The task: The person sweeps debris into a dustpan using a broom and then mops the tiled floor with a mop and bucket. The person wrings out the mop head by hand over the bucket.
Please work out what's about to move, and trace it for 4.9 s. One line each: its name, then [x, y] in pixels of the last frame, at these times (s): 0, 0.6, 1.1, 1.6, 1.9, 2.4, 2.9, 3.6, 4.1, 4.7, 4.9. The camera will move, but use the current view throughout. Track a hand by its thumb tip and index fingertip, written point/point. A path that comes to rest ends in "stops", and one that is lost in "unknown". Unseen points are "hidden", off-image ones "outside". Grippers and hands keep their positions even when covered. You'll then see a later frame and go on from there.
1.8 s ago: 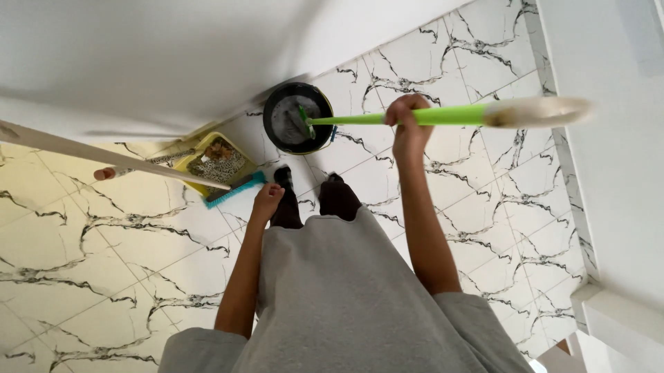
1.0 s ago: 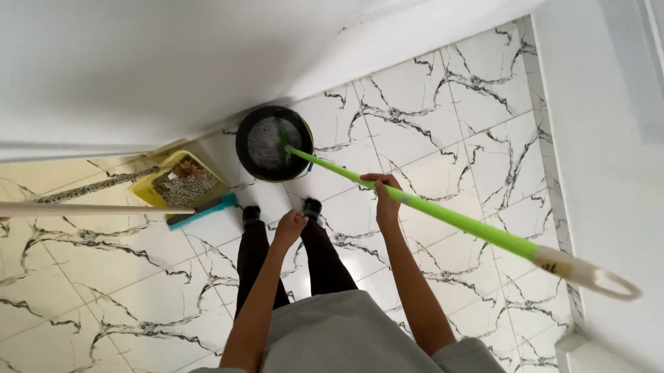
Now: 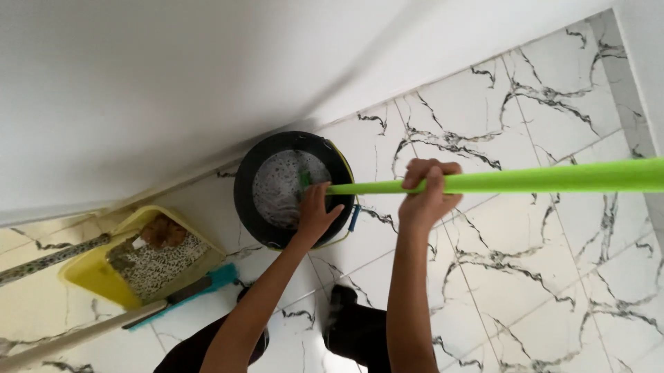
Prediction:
green-handled string mop: [420, 185] [374, 193] [402, 235] [376, 151] [405, 162] [476, 218] [491, 213] [425, 200] [407, 176] [399, 185] [397, 186]
left hand: [342, 204]/[329, 183] [333, 204]/[329, 201] [349, 227]/[347, 217] [325, 184]/[319, 181] [348, 179]/[341, 174] [344, 216]/[355, 165] [325, 197]/[306, 144] [316, 193]/[310, 146] [310, 177]/[298, 136] [310, 176]/[289, 156] [302, 181]/[283, 165]
right hand: [427, 165]/[430, 173] [365, 194]/[371, 201] [451, 264]/[429, 258] [345, 175]/[351, 176] [342, 180]/[343, 180] [473, 219]/[461, 224] [487, 197]/[475, 204] [429, 172]/[422, 173] [425, 158]/[401, 149] [324, 175]/[291, 168] [323, 164]/[300, 153]

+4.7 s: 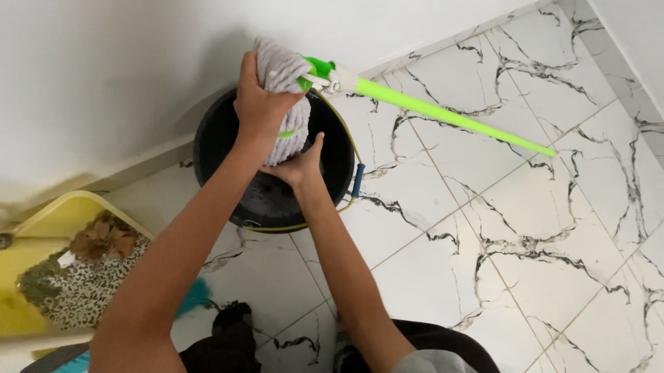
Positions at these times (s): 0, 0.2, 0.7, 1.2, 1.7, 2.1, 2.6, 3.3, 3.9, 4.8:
green-handled string mop: [431, 111] [424, 123] [400, 140] [405, 145] [420, 138] [422, 146] [424, 146] [433, 128] [431, 141] [415, 157]
left hand: [307, 86]/[274, 57] [296, 96]/[266, 76] [248, 82]/[235, 76] [259, 85]/[244, 82] [281, 83]/[262, 60] [286, 102]/[280, 67] [289, 106]/[271, 73] [298, 78]/[275, 29] [303, 81]/[279, 34] [278, 85]/[267, 77]
right hand: [323, 132]/[279, 132] [320, 128]/[290, 119] [308, 122]/[286, 116] [293, 127]/[289, 88] [295, 130]/[282, 112] [254, 178]/[262, 167] [259, 157]/[261, 151] [301, 91]/[286, 97] [321, 96]/[287, 80] [266, 147]/[262, 148]

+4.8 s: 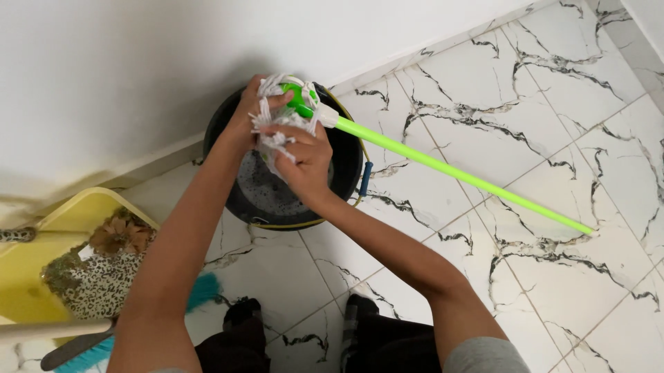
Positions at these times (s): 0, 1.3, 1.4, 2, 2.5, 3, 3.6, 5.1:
green-handled string mop: [431, 162] [444, 122] [441, 118] [459, 125] [451, 122] [424, 138] [436, 160] [446, 123]
left hand: [292, 90]/[281, 82] [314, 70]/[289, 42] [309, 63]/[283, 35] [342, 88]/[318, 46] [327, 61]/[296, 23] [282, 85]/[264, 68] [305, 102]/[298, 84] [319, 76]/[293, 39]
right hand: [279, 153]/[275, 154] [267, 166]/[267, 154] [277, 162]/[284, 151] [292, 123]/[257, 136] [339, 100]/[305, 90] [327, 115]/[326, 119] [252, 193]/[268, 201] [280, 167]/[288, 165]

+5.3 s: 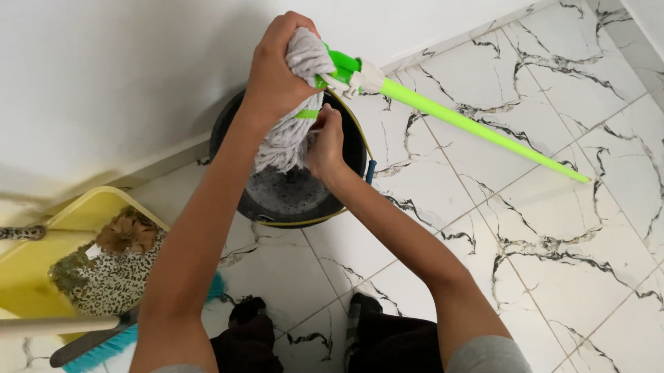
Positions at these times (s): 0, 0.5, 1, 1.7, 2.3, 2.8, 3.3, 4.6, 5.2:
green-handled string mop: [456, 120] [472, 126] [427, 127] [439, 149] [440, 144] [449, 138] [450, 126] [427, 140] [432, 160]
left hand: [332, 78]/[313, 43] [363, 95]/[341, 49] [289, 68]/[274, 51] [296, 108]/[279, 82] [305, 97]/[287, 73] [317, 98]/[297, 67] [317, 69]/[289, 29] [286, 86]/[287, 76] [286, 111]/[264, 82]
right hand: [324, 108]/[313, 113] [315, 115]/[267, 117] [343, 117]/[320, 109] [258, 196]/[271, 199] [235, 171]/[228, 152] [235, 163]/[230, 142] [323, 100]/[311, 115] [312, 123]/[315, 131] [230, 196]/[239, 207]

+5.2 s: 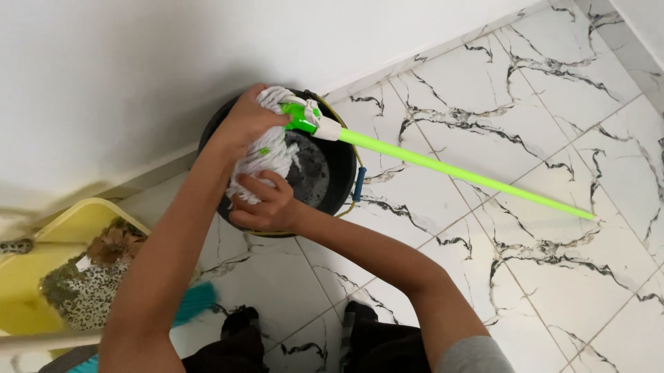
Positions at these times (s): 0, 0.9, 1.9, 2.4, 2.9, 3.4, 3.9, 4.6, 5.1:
green-handled string mop: [431, 164] [441, 149] [457, 144] [469, 147] [476, 148] [419, 141] [439, 160] [454, 147] [455, 130]
left hand: [290, 116]/[267, 89] [310, 104]/[290, 77] [328, 105]/[310, 61] [358, 107]/[336, 60] [374, 110]/[350, 63] [279, 79]/[261, 51] [319, 121]/[301, 98] [325, 107]/[307, 84] [322, 110]/[314, 80]
right hand: [236, 199]/[245, 209] [226, 163]/[231, 157] [300, 113]/[261, 120] [289, 148]/[248, 164] [301, 135]/[270, 140] [344, 127]/[323, 116] [229, 245]/[261, 236] [245, 170]/[241, 151] [258, 172]/[250, 163]

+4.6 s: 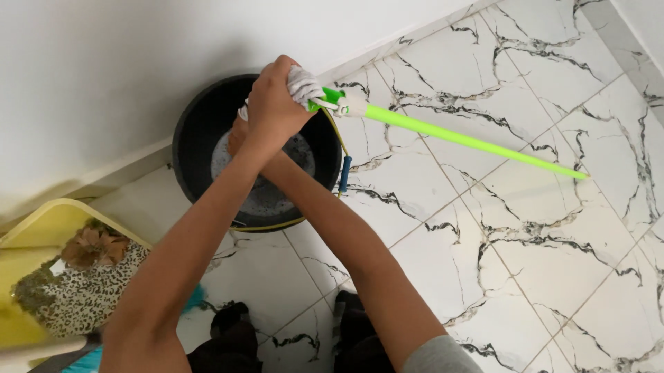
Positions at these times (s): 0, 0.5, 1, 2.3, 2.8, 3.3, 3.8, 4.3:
green-handled string mop: [448, 136] [450, 119] [446, 109] [427, 127] [426, 135] [415, 123] [421, 116] [428, 103]
left hand: [315, 99]/[295, 76] [312, 103]/[302, 71] [309, 74]/[289, 36] [277, 85]/[274, 73] [283, 101]/[285, 94] [273, 97]/[232, 65] [280, 92]/[251, 70] [279, 95]/[260, 53]
right hand: [234, 168]/[228, 148] [247, 169]/[238, 161] [300, 98]/[285, 96] [313, 118]/[302, 111] [229, 204]/[242, 211] [189, 188]/[177, 173] [185, 160]/[190, 157] [197, 162]/[193, 159]

